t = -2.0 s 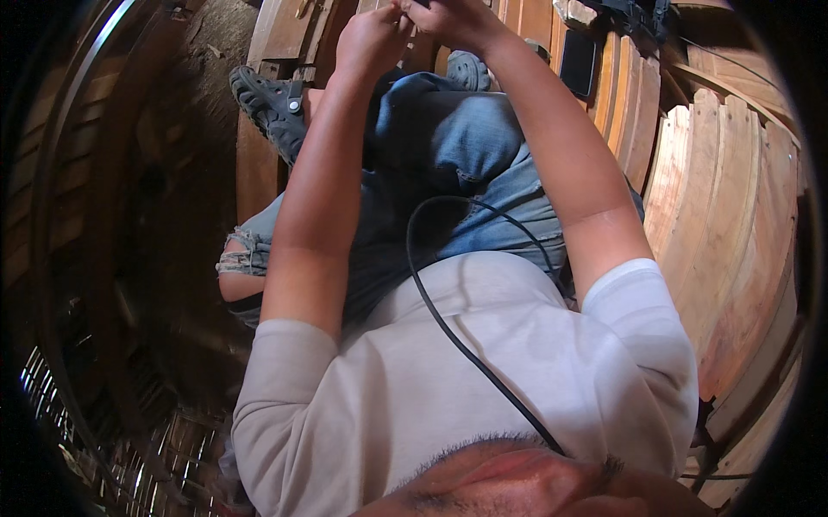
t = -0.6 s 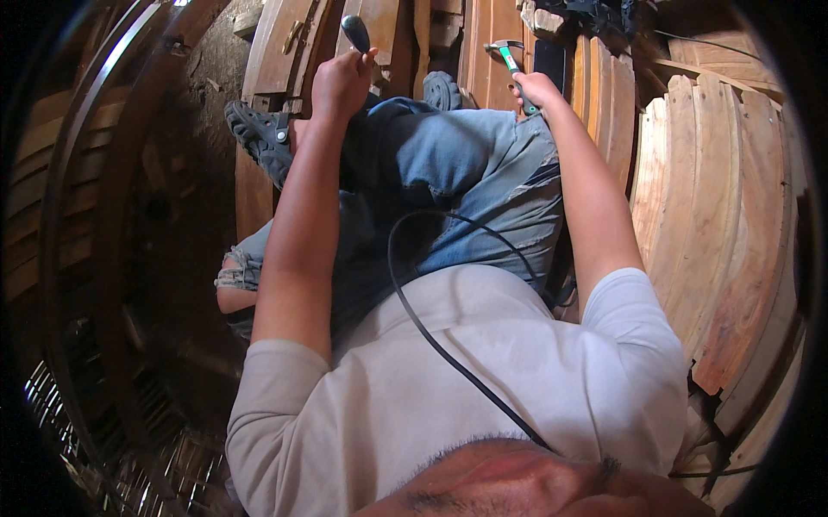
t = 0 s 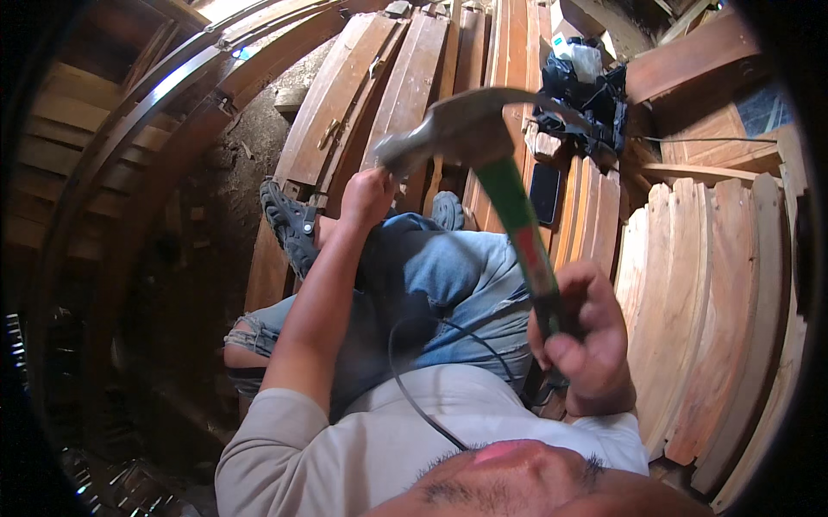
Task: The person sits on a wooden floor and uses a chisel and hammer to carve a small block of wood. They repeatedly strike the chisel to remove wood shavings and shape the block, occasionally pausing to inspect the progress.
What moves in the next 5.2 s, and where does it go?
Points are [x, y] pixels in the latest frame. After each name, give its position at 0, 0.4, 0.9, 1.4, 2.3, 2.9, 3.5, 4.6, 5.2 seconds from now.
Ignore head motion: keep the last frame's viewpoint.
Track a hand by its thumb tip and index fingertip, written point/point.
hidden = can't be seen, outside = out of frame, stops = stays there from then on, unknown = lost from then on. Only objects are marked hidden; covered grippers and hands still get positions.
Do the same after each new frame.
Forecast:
green-handled claw hammer: [514, 213] [495, 133] [456, 148] [472, 142] [487, 149] [499, 154] [463, 159] [448, 164] [447, 155]
blue-handled chisel: [391, 156] [395, 156] [417, 157] [410, 145] [401, 146] [395, 147] [392, 145] stops
left hand: [399, 172]/[389, 182] [401, 172]/[390, 182] [412, 172]/[406, 176] [408, 170]/[403, 177] [405, 152]/[404, 157] [410, 149]/[399, 159] [410, 151]/[402, 167] [412, 152]/[401, 165] [412, 149]/[401, 160]
right hand: [549, 339]/[549, 278] [522, 226]/[525, 195] [499, 203]/[496, 175] [499, 188]/[499, 164] [380, 149]/[404, 133] [493, 197]/[505, 183] [471, 194]/[479, 181] [478, 196]/[491, 192] [481, 192]/[490, 179]

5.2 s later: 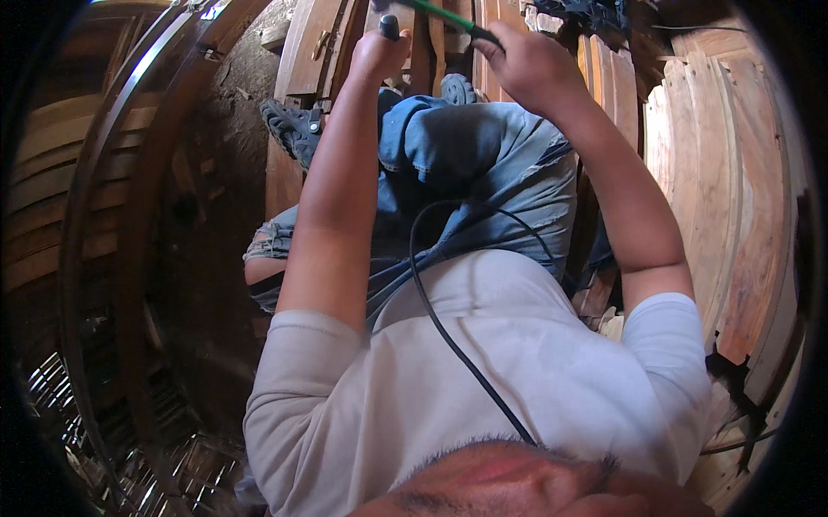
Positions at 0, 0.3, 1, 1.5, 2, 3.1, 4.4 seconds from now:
green-handled claw hammer: [446, 16] [492, 12] [460, 18] [446, 23] [453, 25] [456, 7] outside
left hand: [413, 32]/[404, 47] [412, 34]/[402, 48] [413, 32]/[403, 48] [411, 29]/[404, 44] [407, 29]/[399, 44] [409, 28]/[399, 41] [406, 21]/[405, 28]
right hand: [488, 45]/[496, 34] [486, 32]/[488, 16] [493, 40]/[502, 33] [488, 39]/[495, 30] [492, 43]/[500, 34] [478, 30]/[483, 15] [485, 9]/[498, 9]

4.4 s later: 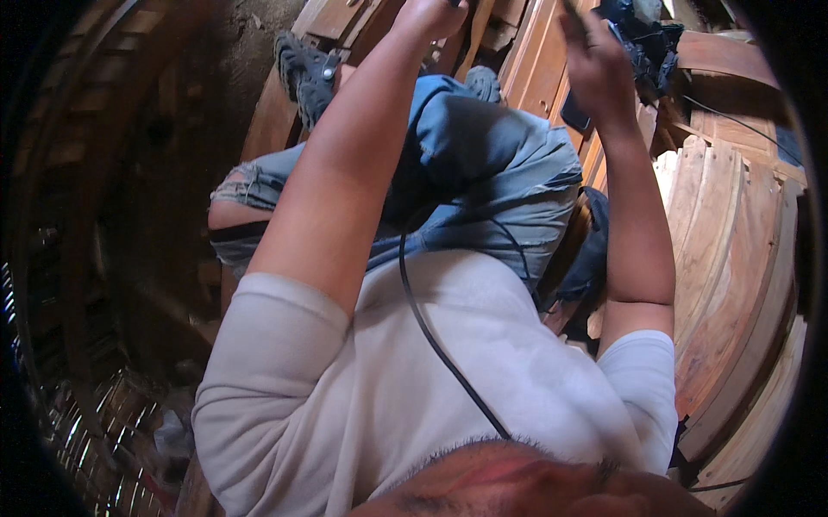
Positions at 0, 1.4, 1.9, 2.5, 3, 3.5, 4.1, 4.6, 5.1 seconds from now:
green-handled claw hammer: [571, 12] [533, 22] [523, 21] [541, 18] [556, 7] [549, 7] [579, 15] [561, 23] [460, 22]
blue-handled chisel: [454, 4] hidden hidden [447, 8] [442, 6] [441, 8] [450, 13] [426, 15] [406, 5]
left hand: [461, 1]/[454, 7] outside [459, 10]/[450, 14] [461, 5]/[447, 10] [454, 4]/outside [454, 5]/[442, 11] [453, 15]/[435, 16] [445, 20]/[424, 26] [431, 7]/[412, 21]
right hand: [558, 23]/[568, 28] [560, 37]/[561, 36] [547, 35]/[555, 35] [545, 37]/[550, 34] [552, 18]/[555, 14] [550, 19]/[557, 21] [544, 16]/[552, 18] [553, 43]/[551, 62] [439, 47]/[456, 42]

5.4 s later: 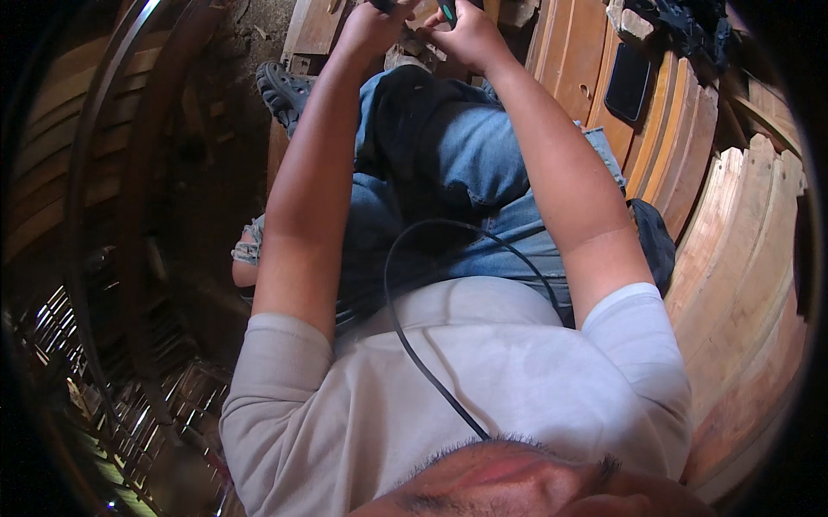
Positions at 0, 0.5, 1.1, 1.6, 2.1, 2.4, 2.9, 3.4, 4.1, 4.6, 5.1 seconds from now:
green-handled claw hammer: [448, 12] [438, 11] outside [394, 26] [418, 13] outside outside [460, 9] [424, 22] [421, 16] [402, 28]
blue-handled chisel: [383, 5] [419, 12] [426, 0] [365, 61] [381, 38] [417, 18] [432, 3] [438, 26] [401, 48] [402, 40] [399, 13]
small pale wood block: [409, 53] [402, 55] [393, 57] [372, 108] [378, 103] [375, 84] [353, 60] [335, 57] [227, 69] [241, 77] [233, 85]
left hand: [413, 0]/[403, 17] [434, 24]/[428, 13] [372, 44]/[358, 22] [345, 80]/[334, 58] [341, 66]/[351, 65] [324, 60]/[342, 59] [358, 71]/[326, 44] [338, 74]/[309, 43] [224, 85]/[210, 70] [232, 94]/[237, 73] [205, 101]/[245, 62]
right hand: [424, 18]/[440, 13] [427, 19]/[429, 3] [423, 13]/outside [366, 88]/[382, 61] [379, 63]/[392, 44] [399, 44]/[409, 31] [422, 18]/[435, 11] [441, 24]/[437, 27] [447, 39]/[458, 28] [424, 51]/[436, 41] [401, 21]/[407, 15]

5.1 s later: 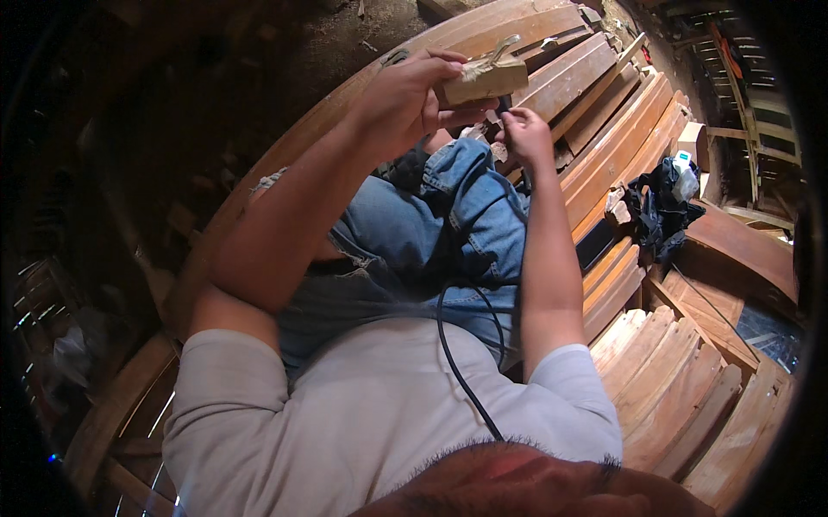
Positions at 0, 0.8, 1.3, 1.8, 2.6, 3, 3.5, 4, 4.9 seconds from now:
green-handled claw hammer: [507, 125] [513, 149] stops
blue-handled chisel: [506, 110] [564, 142] [518, 144] [485, 154] [685, 238] [614, 213] [561, 175] [670, 192] [545, 177]
small pale wood block: [484, 80] [496, 116] [485, 93] [480, 92] [454, 81] [475, 122] [511, 137] [447, 100] [482, 117]
left hand: [466, 64]/[469, 61] [498, 151]/[494, 106] [495, 103]/[491, 84] [485, 93]/[484, 84] [456, 92]/[470, 78] [483, 99]/[505, 110] [516, 148]/[517, 125] [439, 59]/[492, 95] [484, 102]/[487, 93]
right hand: [505, 117]/[506, 114] [517, 145]/[523, 135] [502, 139]/[512, 127] [492, 149]/[500, 133] [669, 214]/[667, 205] [598, 187]/[602, 179] [522, 165]/[528, 158] [637, 171]/[648, 167] [509, 163]/[507, 157]

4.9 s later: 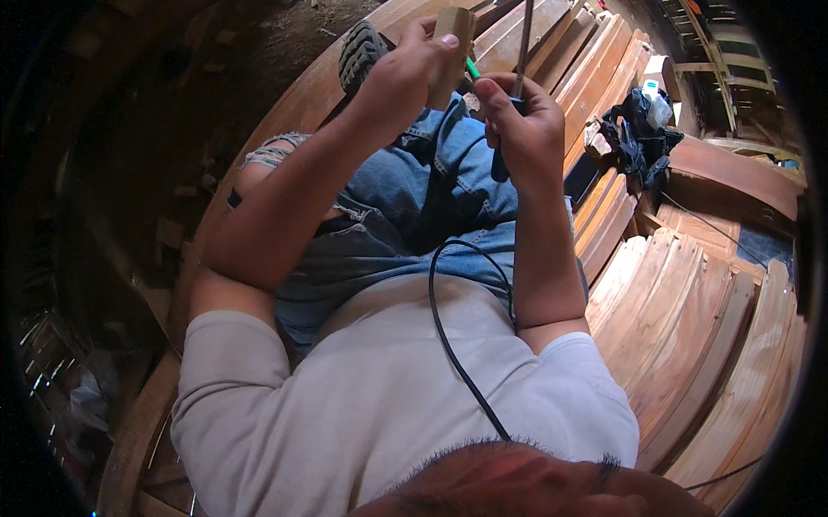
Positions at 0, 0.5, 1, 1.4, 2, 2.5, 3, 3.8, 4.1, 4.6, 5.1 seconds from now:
blue-handled chisel: [517, 96] [510, 94] [503, 102] [526, 107] [527, 117] [509, 116] [505, 110] [510, 118] [508, 122] [598, 129] [547, 144]
small pale wood block: [449, 54] [470, 51] [471, 62] [445, 59] [442, 67] [460, 74] [467, 64] [459, 73] [473, 74] [442, 66] [445, 71]
left hand: [448, 37]/[450, 35] [474, 64]/[469, 28] [470, 70]/[466, 69] [438, 59]/[437, 69] [446, 36]/[461, 63] [462, 55]/[463, 49] [477, 69]/[466, 51] [458, 53]/[462, 51] [480, 76]/[476, 71] [429, 33]/[480, 63] [452, 72]/[465, 64]
right hand: [481, 86]/[479, 86] [475, 87]/[474, 81] [475, 103]/[472, 91] [499, 99]/[504, 95] [485, 113]/[489, 108] [475, 105]/[481, 99] [479, 102]/[483, 99] [474, 110]/[477, 99] [482, 119]/[486, 107] [575, 114]/[577, 112] [536, 138]/[530, 127]

